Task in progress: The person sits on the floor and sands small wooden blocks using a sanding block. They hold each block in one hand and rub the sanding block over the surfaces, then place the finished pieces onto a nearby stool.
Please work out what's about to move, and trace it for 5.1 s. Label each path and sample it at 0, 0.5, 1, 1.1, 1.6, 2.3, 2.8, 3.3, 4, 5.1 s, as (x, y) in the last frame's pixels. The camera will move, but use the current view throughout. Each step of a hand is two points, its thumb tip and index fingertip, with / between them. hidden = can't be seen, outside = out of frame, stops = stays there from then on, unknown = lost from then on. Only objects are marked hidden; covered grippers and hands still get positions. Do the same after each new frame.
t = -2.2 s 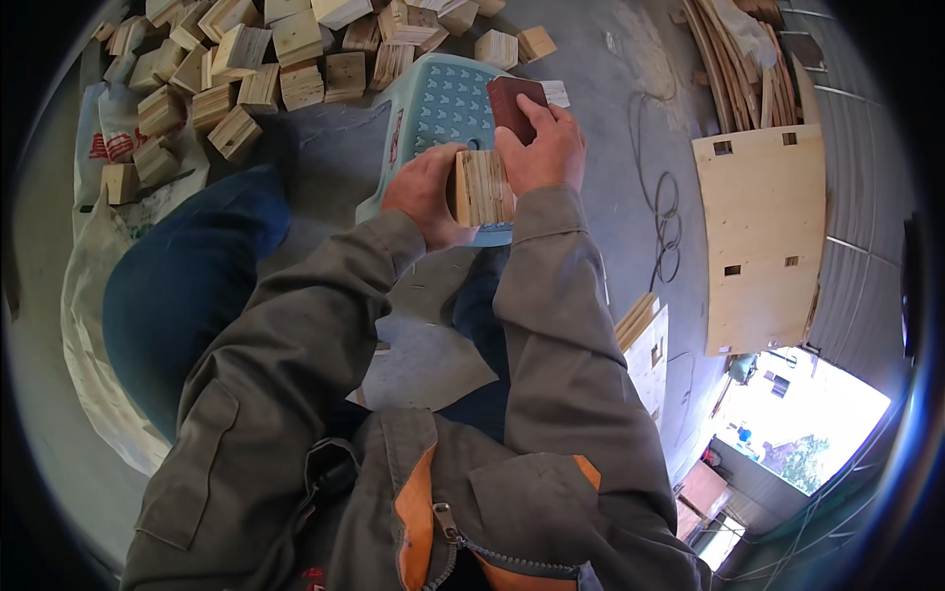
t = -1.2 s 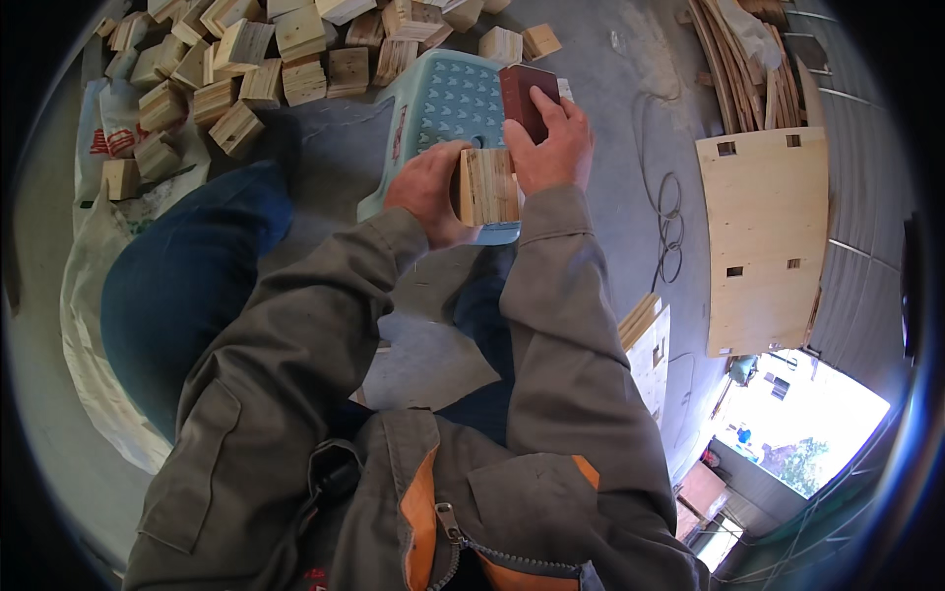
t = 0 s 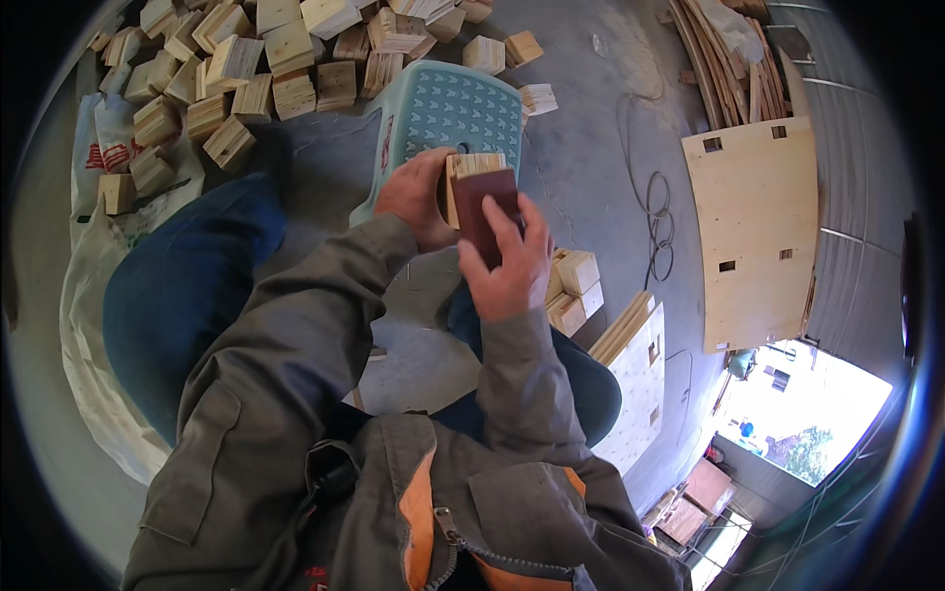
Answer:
reddish-brown sanding block: (489, 217) (508, 178) (620, 200) (639, 233) (630, 217) (642, 222) (626, 210) (624, 217) (611, 223) (497, 219)
left hand: (473, 220)/(454, 151) (462, 216)/(453, 151) (459, 221)/(450, 153) (459, 221)/(448, 150) (436, 217)/(446, 123) (397, 294)/(441, 276) (443, 204)/(447, 119) (437, 205)/(479, 160) (423, 214)/(432, 124) (469, 229)/(463, 157)
right hand: (468, 246)/(489, 201) (491, 200)/(512, 159) (606, 209)/(637, 176) (624, 238)/(653, 211) (621, 221)/(653, 201) (635, 226)/(666, 206) (619, 220)/(654, 197) (617, 229)/(648, 199) (605, 233)/(636, 202) (484, 246)/(501, 202)

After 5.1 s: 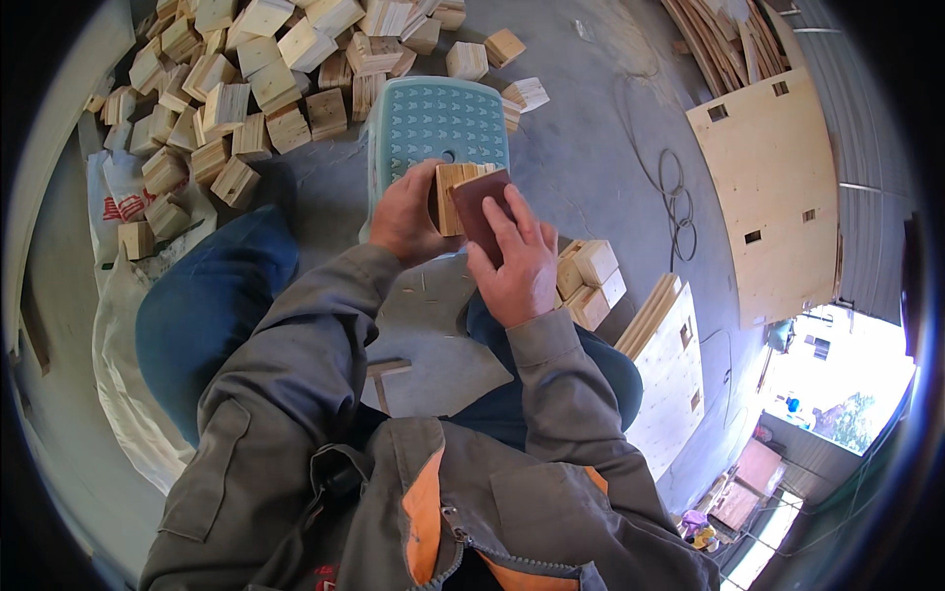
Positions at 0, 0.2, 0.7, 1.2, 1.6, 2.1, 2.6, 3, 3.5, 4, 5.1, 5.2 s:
reddish-brown sanding block: (487, 217) (491, 150) (509, 259) (510, 134) (513, 247) (509, 135) (510, 259) (512, 152) (517, 245) (511, 138) (513, 137) (520, 161)
right hand: (479, 246)/(488, 200) (480, 172)/(492, 131) (489, 281)/(509, 236) (492, 154)/(511, 117) (492, 270)/(512, 225) (492, 157)/(506, 116) (487, 281)/(507, 238) (491, 169)/(509, 129) (494, 266)/(515, 223) (492, 160)/(511, 122) (498, 161)/(512, 122) (499, 183)/(514, 143)

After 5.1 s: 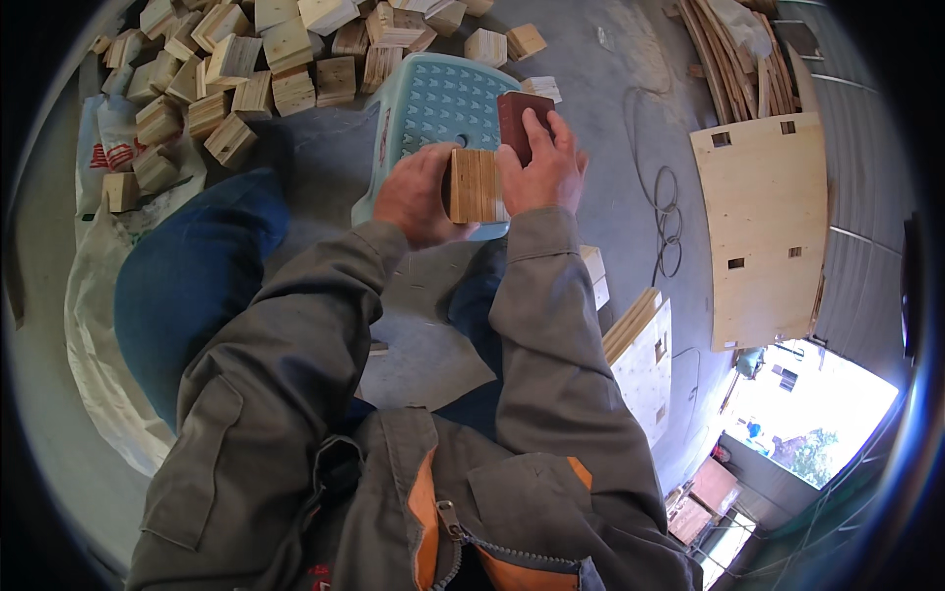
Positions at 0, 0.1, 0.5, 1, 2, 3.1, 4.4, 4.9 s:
reddish-brown sanding block: (529, 133) (532, 158) (513, 269) (520, 277) (503, 240) (490, 239) (529, 140) (517, 260)
right hand: (510, 155)/(529, 118) (507, 177)/(529, 139) (491, 288)/(517, 251) (496, 300)/(527, 263) (479, 264)/(503, 222) (473, 266)/(488, 222) (508, 158)/(531, 124) (493, 281)/(519, 243)

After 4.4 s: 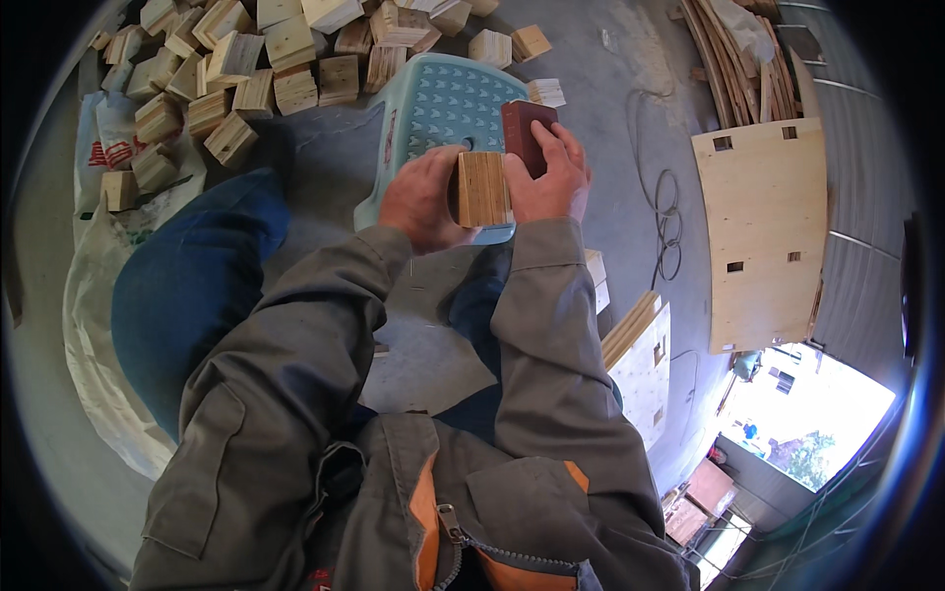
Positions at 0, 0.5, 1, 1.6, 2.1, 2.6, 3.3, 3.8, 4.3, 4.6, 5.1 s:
layered plywood cube: (487, 188) (488, 188) (487, 189) (485, 189) (486, 189) (483, 187) (468, 188) (450, 172) (464, 178) stops
reddish-brown sanding block: (532, 145) (519, 265) (528, 136) (531, 232) (529, 165) (576, 286) (636, 266) (630, 267) stops
left hand: (473, 217)/(465, 150) (472, 215)/(465, 151) (472, 221)/(465, 151) (471, 215)/(463, 151) (470, 218)/(463, 152) (467, 221)/(462, 147) (448, 221)/(459, 151) (423, 219)/(449, 173) (461, 218)/(478, 196) (465, 211)/(469, 201) (467, 195)/(466, 189)
right hand: (510, 163)/(534, 128) (495, 286)/(521, 249) (512, 153)/(534, 119) (526, 239)/(542, 205) (531, 173)/(536, 146) (581, 296)/(592, 255) (648, 276)/(649, 238) (646, 276)/(646, 238) (637, 276)/(640, 238) (637, 279)/(642, 240) (634, 283)/(641, 245)

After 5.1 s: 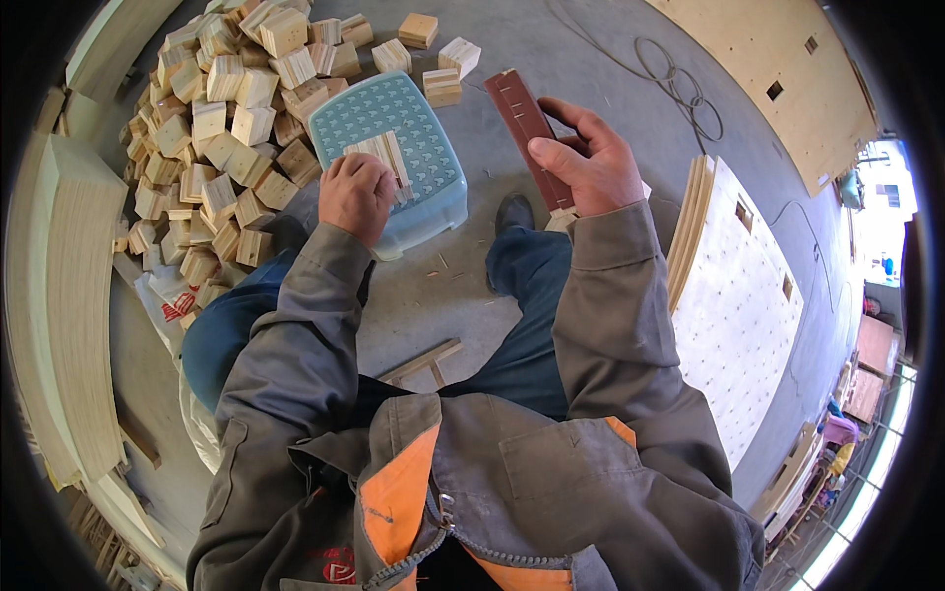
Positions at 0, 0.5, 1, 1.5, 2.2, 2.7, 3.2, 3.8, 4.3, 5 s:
reddish-brown sanding block: (530, 139) (526, 143) (524, 148) (521, 151) (520, 156) (520, 158) (521, 160) (520, 163) (520, 165) (460, 184)
left hand: (389, 178)/(385, 175) (397, 188)/(391, 181) (390, 173)/(384, 172) (398, 202)/(386, 197) (390, 191)/(385, 189) (387, 178)/(381, 180) (389, 190)/(386, 191) (374, 169)/(369, 170) (378, 172)/(356, 140) (405, 201)/(352, 147)
right hand: (532, 143)/(541, 105) (528, 150)/(539, 108) (526, 155)/(539, 105) (525, 158)/(538, 108) (523, 167)/(537, 115) (523, 170)/(537, 119) (522, 174)/(539, 112) (521, 178)/(538, 117) (523, 181)/(536, 120) (462, 212)/(461, 153)

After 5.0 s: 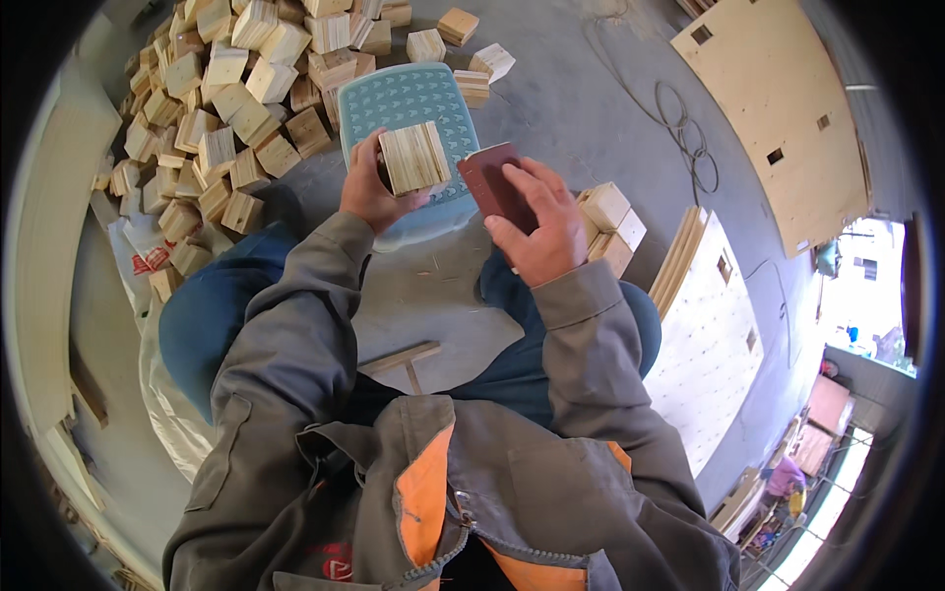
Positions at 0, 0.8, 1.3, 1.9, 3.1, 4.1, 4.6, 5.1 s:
layered plywood cube: (413, 158) (434, 163) (430, 162) (426, 163) (431, 161) (431, 159) (424, 169) (429, 157)
reddish-brown sanding block: (499, 198) (458, 95) (471, 204) (444, 146) (470, 214) (455, 216) (409, 104) (440, 216)
left hand: (422, 197)/(380, 130) (439, 197)/(403, 141) (436, 190)/(398, 138) stops
right hand: (493, 225)/(508, 168) (444, 113)/(460, 75) (458, 235)/(464, 191) (430, 173)/(433, 129) (458, 245)/(460, 201) (446, 248)/(442, 202) (398, 128)/(401, 90) (436, 249)/(426, 207)

